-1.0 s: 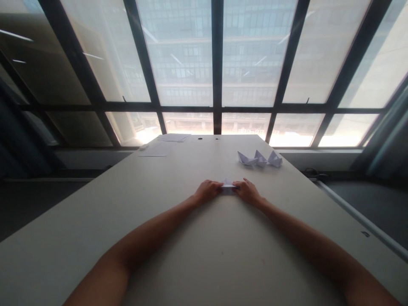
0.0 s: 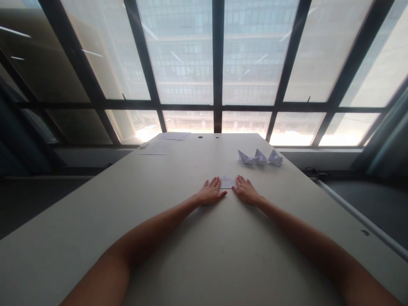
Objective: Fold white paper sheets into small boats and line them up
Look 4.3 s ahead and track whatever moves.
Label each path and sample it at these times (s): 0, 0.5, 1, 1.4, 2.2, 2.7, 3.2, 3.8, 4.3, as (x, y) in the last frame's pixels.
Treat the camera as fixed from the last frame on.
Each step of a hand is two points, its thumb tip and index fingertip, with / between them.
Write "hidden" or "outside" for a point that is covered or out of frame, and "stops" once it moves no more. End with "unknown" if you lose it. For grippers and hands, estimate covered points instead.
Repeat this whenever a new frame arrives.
left hand: (226, 192)/(223, 182) (221, 186)/(223, 182) (222, 188)/(224, 180) (211, 171)/(213, 169) (217, 181)/(218, 179) (217, 183)/(214, 181) (219, 184)/(219, 183) (217, 179)/(216, 179) (218, 181)/(219, 184)
right hand: (233, 188)/(234, 179) (235, 184)/(236, 182) (233, 191)/(239, 186) (237, 180)/(237, 182) (239, 180)/(238, 181) (238, 181)/(238, 182) (240, 179)/(241, 181) (239, 180)/(240, 182) (236, 182)/(238, 185)

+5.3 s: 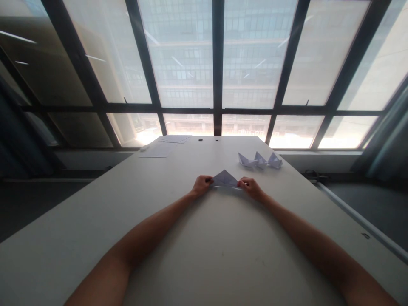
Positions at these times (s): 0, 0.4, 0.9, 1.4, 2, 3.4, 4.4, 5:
white folded paper boat: (224, 179) (224, 179) (225, 178) (225, 178) (226, 187) (225, 192) (224, 190) (227, 187)
left hand: (215, 181)/(217, 182) (214, 181)/(216, 182) (214, 181)/(216, 182) (214, 180)/(216, 181) (217, 188)/(220, 178) (222, 193)/(229, 187) (219, 188)/(224, 186) (221, 190)/(226, 183)
right hand: (238, 184)/(239, 188) (241, 186)/(237, 185) (240, 182)/(240, 180) (239, 182)/(240, 183) (241, 184)/(243, 187) (233, 191)/(234, 183) stops

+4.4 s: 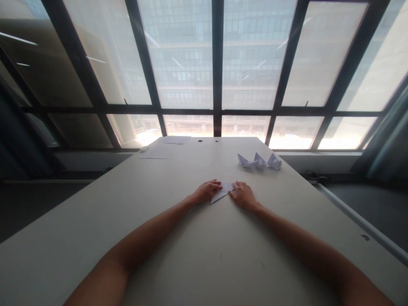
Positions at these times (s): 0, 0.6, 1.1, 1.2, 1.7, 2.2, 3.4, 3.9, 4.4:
left hand: (219, 189)/(224, 187) (220, 191)/(225, 184) (218, 182)/(222, 176) (219, 181)/(223, 177) (221, 191)/(225, 185) (224, 198)/(227, 185) (218, 186)/(222, 181) (224, 202)/(226, 184) (222, 189)/(224, 187)
right hand: (230, 191)/(232, 184) (229, 192)/(231, 189) (231, 186)/(229, 182) (232, 186)/(227, 185) (228, 193)/(224, 190) (228, 197)/(224, 185) (235, 189)/(229, 177) (227, 199)/(225, 185) (231, 188)/(227, 188)

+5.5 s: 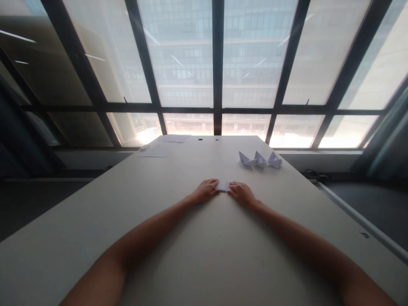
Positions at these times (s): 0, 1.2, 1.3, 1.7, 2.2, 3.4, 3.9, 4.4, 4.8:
white folded paper boat: (224, 186) (227, 189) (227, 188) (225, 199) (225, 194) (222, 180) (219, 173) (222, 184) (225, 186)
left hand: (220, 190)/(221, 182) (227, 195)/(228, 184) (227, 197)/(227, 181) (228, 189)/(221, 195) (224, 181)/(221, 189) (204, 171)/(206, 174) (213, 172)/(215, 174) (223, 187)/(224, 187) (222, 190)/(221, 191)
right hand: (229, 191)/(228, 188) (229, 190)/(227, 182) (229, 189)/(228, 181) (225, 187)/(231, 194) (229, 184)/(234, 192) (238, 176)/(236, 183) (229, 187)/(232, 191) (228, 185)/(228, 184) (232, 190)/(233, 193)

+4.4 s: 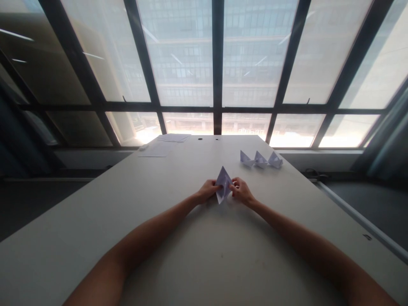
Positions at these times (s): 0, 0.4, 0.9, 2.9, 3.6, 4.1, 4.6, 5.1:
white folded paper boat: (223, 184) (226, 186) (230, 163) (236, 159) stops
left hand: (224, 187)/(224, 188) (223, 190)/(222, 191) (227, 167)/(225, 167) (275, 221)/(283, 217) stops
right hand: (228, 185)/(229, 185) (232, 190)/(234, 193) (233, 164)/(235, 165) outside outside outside outside outside

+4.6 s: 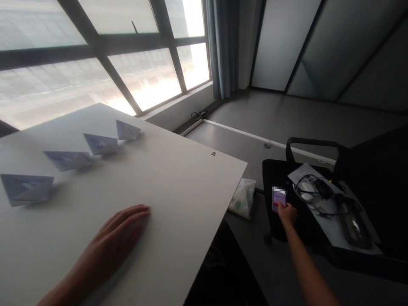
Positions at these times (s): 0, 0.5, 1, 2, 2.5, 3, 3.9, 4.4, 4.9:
smartphone: (279, 198) (279, 197) (283, 194) (293, 184) (284, 186) stops
right hand: (280, 201)/(285, 203) (271, 204)/(286, 203) unknown

